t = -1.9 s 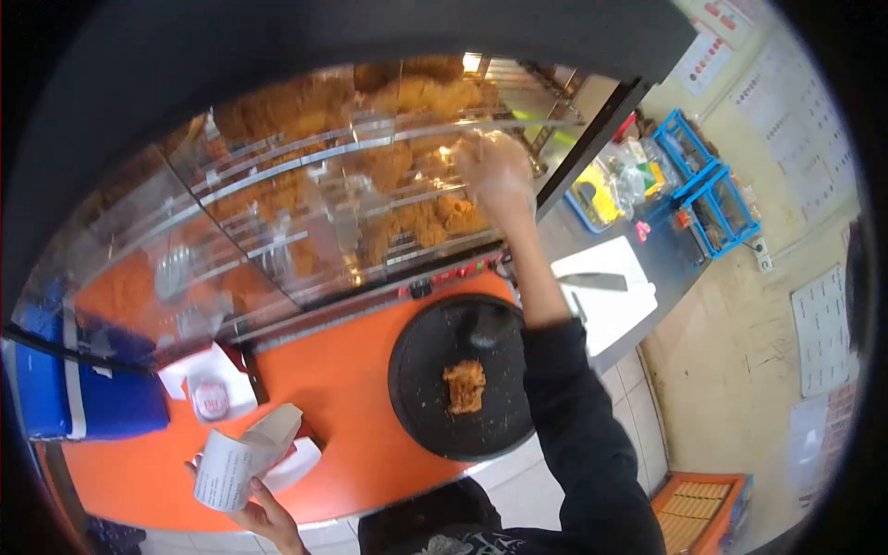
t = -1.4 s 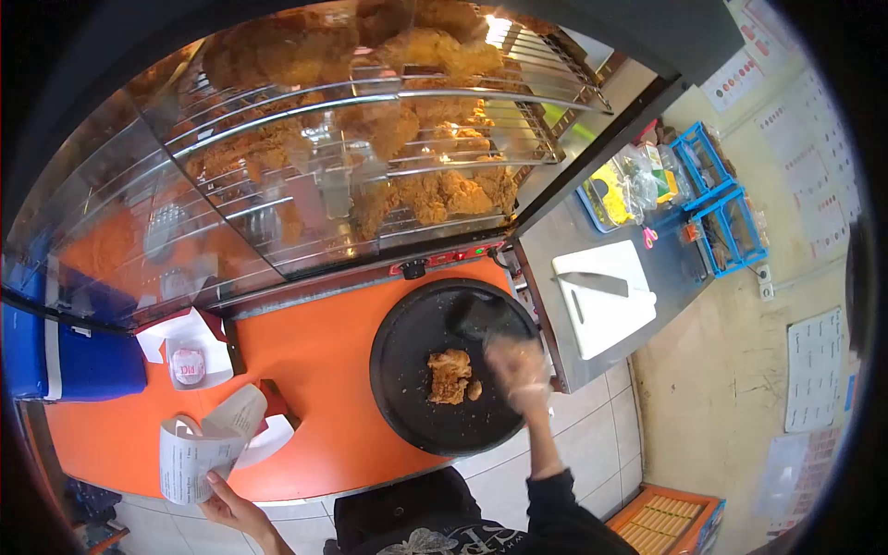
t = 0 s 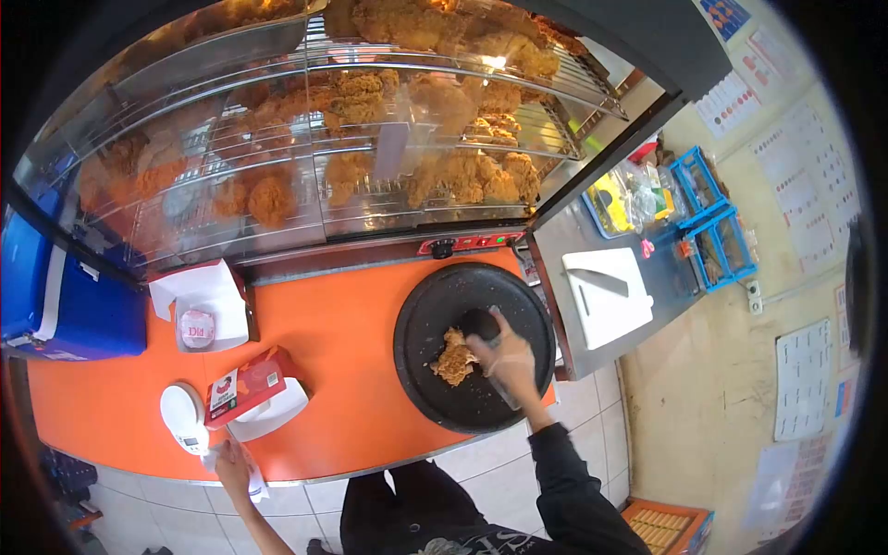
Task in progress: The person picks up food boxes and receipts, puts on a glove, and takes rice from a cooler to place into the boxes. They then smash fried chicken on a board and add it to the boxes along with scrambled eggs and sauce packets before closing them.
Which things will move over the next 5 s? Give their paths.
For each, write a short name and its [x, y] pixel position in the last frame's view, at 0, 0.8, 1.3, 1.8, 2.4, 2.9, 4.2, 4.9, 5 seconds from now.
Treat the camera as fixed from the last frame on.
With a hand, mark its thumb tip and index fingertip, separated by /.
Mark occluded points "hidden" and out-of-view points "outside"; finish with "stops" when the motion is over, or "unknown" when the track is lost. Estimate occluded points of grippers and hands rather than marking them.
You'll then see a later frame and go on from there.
paper receipts: [244, 469] [281, 453] [315, 465] [266, 430] [290, 356] [281, 351] [280, 450] [276, 474] [275, 478]
red food box with plain white rice: [257, 395] [314, 401] [353, 403] [353, 403] [352, 391] [347, 390] [357, 402] stops
black stone pestle: [480, 327] [481, 336] [452, 358] [515, 312] [515, 312] [515, 312] [515, 312] [504, 315] [501, 316]
fried chicken piece: [454, 358] [454, 358] [454, 358] [460, 351] [441, 364] [368, 390] [381, 395] stops
left hand: [237, 438]/[232, 440] [299, 440]/[295, 436] [305, 449]/[296, 439] [298, 444]/[259, 416] [304, 369]/[308, 361] [299, 359]/[301, 358] [291, 462]/[257, 448] [292, 477]/[258, 460] [293, 483]/[257, 469]
right hand: [475, 335]/[502, 309] [469, 351]/[491, 316] [456, 371]/[470, 328] [502, 365]/[502, 346] [444, 379]/[434, 346] [370, 405]/[353, 384] [506, 185]/[515, 155] [476, 188]/[466, 164] [442, 204]/[443, 168]

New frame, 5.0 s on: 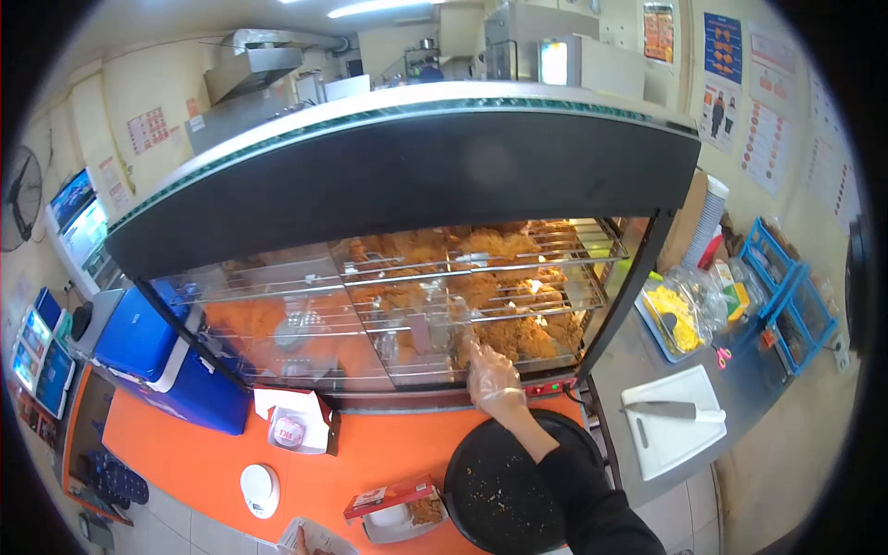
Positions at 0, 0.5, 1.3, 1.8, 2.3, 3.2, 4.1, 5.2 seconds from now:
paper receipts: [311, 538] [245, 491] [297, 486] hidden hidden [385, 436] [564, 320] [234, 514]
black stone pestle: [543, 455] [533, 457] [561, 451] [561, 451] [561, 451] [561, 451] [548, 427] [536, 480]
fried chicken piece: hidden hidden hidden hidden hidden [569, 337] [527, 502] [527, 502]
sliding glass door: [316, 322] [316, 322] [316, 322] [316, 322] [316, 322] [316, 322] [455, 303] [480, 307]
left hand: [323, 546]/[300, 528] [275, 546]/[199, 485] [358, 537]/[259, 482] unknown
right hand: [477, 365]/[475, 336] [498, 469]/[499, 444] [523, 509]/[527, 476] unknown

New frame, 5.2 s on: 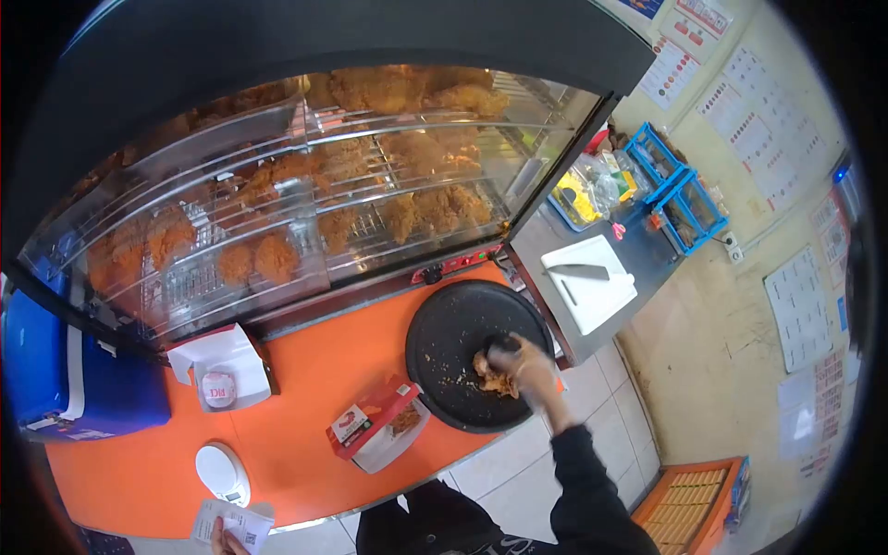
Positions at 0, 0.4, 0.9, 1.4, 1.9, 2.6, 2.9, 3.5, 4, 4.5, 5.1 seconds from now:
paper receipts: [233, 527] [265, 519] [266, 526] [286, 529] [292, 505] [224, 455] [227, 435] [227, 427] [231, 427] [245, 451] [245, 482]
red food box with wrapped rice: [222, 372] [222, 372] [222, 372] [222, 372] [222, 372] [222, 372] [231, 376] [272, 405] stops
black stone pestle: [501, 348] [509, 337] [483, 348] [519, 346] [513, 316] [510, 337] stops
fried chicken piece: [495, 376] [495, 376] [495, 376] [495, 376] [495, 376] [472, 355] [489, 360] [280, 400] [293, 400] stops
left hand: [226, 531]/[215, 518] [258, 524]/[245, 514] [266, 533]/[251, 522] [278, 535]/[259, 526] [284, 509]/[269, 490] [212, 430]/[210, 421] [214, 395]/[210, 399] [239, 426]/[240, 431] [242, 425]/[241, 429] [247, 425]/[244, 421] [235, 480]/[221, 467]
right hand: [495, 353]/[514, 335] [501, 342]/[515, 320] [484, 349]/[496, 325] [513, 361]/[524, 332] [521, 336]/[525, 312] [459, 350]/[477, 335] [478, 346]/[482, 338] [268, 405]/[268, 381] [299, 392]/[298, 379] [488, 380]/[492, 366] [466, 347]/[460, 331]

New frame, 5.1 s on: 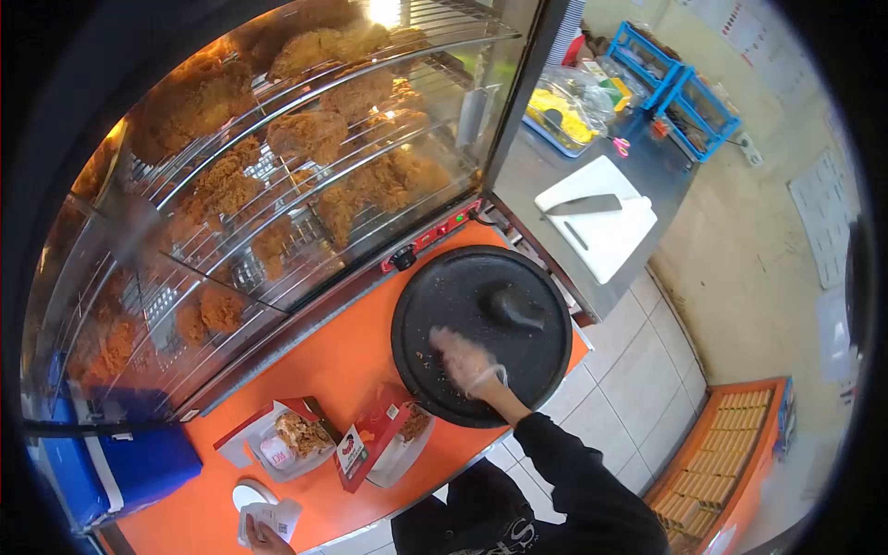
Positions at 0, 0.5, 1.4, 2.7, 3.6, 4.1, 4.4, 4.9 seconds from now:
paper receipts: [271, 520] [293, 533] [262, 522] [274, 483] [492, 403] [643, 303] [682, 193] [684, 142]
red food box with plain white rice: [384, 438] [384, 438] [384, 438] [384, 438] [464, 485] [701, 292] [721, 228] [670, 157]
red food box with wrapped rice: [280, 438] [280, 438] [280, 438] [282, 427] [347, 534] [649, 236] [674, 155] [652, 163]
fried chicken piece: [413, 423] [413, 423] [413, 423] [413, 423] [465, 483] [705, 307] [725, 237] [674, 159]
fried chicken piece: [302, 433] [302, 433] [302, 433] [303, 429] [550, 321] [668, 245] [688, 156] [659, 163]
left hand: [262, 522]/[247, 513] [280, 535]/[265, 529] [250, 525]/[238, 514] [274, 462]/[272, 454] [416, 524]/[406, 507] [642, 289]/[635, 279] [682, 179]/[675, 181] [686, 139]/[672, 134]
right hand: [458, 337]/[448, 319] [475, 399]/[454, 398] [498, 395]/[495, 387] [384, 534]/[375, 524] [486, 473]/[487, 455] [724, 313]/[720, 311] [738, 247]/[740, 246] [684, 156]/[680, 158]

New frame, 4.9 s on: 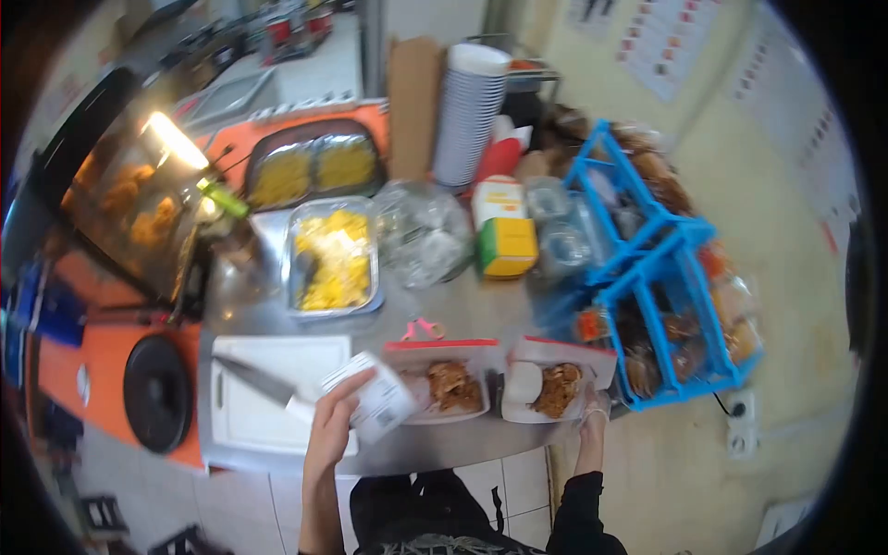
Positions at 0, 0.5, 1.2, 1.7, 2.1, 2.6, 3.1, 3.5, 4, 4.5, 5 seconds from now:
paper receipts: [372, 397] [388, 427] [252, 383] [234, 360] [262, 331] [278, 327] [281, 326] [221, 328] [107, 329] [534, 353] [493, 375]
fried chicken piece: [558, 388] [542, 397] stops
small measuring scoop: [305, 265] [305, 265] [305, 265] [305, 265] [316, 263] [316, 275] [317, 298] [316, 280] [331, 256] [555, 404] [499, 400]
portion of scrambled egg: hidden hidden hidden hidden hidden hidden hidden [297, 276] [314, 248] [563, 401] [535, 403]
left hand: [361, 395]/[372, 369] [387, 458]/[335, 361] [244, 412]/[225, 341] [233, 369]/[240, 327] [272, 301]/[273, 291] [279, 295]/[279, 290] [281, 298]/[282, 294] [250, 433]/[255, 412] [119, 355]/[106, 314] [535, 374]/[536, 359] [533, 345]/[545, 332]
right hand: [590, 389]/[590, 387] [459, 448]/[441, 413] [255, 392]/[272, 352] [277, 355]/[290, 337] [299, 274]/[312, 254] [308, 272]/[315, 259] [296, 303]/[311, 285] [291, 257]/[305, 271] [327, 240]/[319, 275] [567, 394]/[567, 398] [517, 411]/[524, 378]

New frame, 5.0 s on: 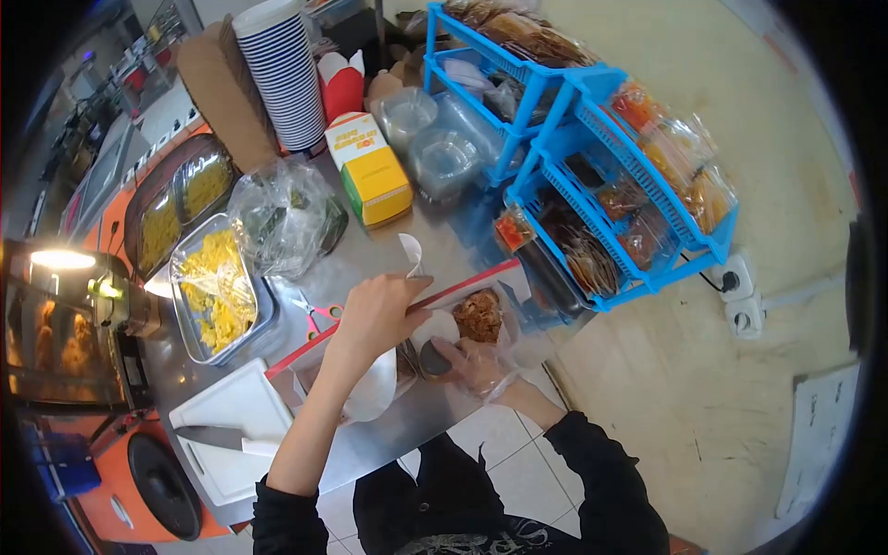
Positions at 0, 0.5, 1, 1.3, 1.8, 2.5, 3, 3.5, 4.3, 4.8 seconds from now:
paper receipts: [377, 361] [212, 432] [159, 507] [149, 492] [273, 459] [471, 403] [341, 462] [221, 372] [243, 415] [320, 372]
red food box with plain white rice: [468, 322] [462, 334] [462, 334] [462, 334] [462, 334] [473, 319] [453, 341] stops
small measuring scoop: [436, 358] [450, 363] [270, 381] [200, 316] stops
portion of scrambled egg: [465, 359] [438, 368] stops
left hand: [412, 304]/[424, 281] [214, 453]/[196, 406] [149, 511]/[126, 487] [138, 496]/[125, 481] [277, 476]/[275, 441] [422, 370]/[442, 385] [342, 450]/[285, 404] [245, 405]/[195, 343] [268, 439]/[217, 386] [315, 375]/[301, 335]
right hand: [448, 373]/[436, 335] [464, 367]/[450, 335] [260, 418]/[235, 360] [316, 434]/[310, 425] [441, 396]/[440, 390] [434, 349]/[423, 340] [356, 271]/[335, 273] [269, 237]/[256, 222] [267, 205]/[273, 199] [286, 178]/[282, 177]

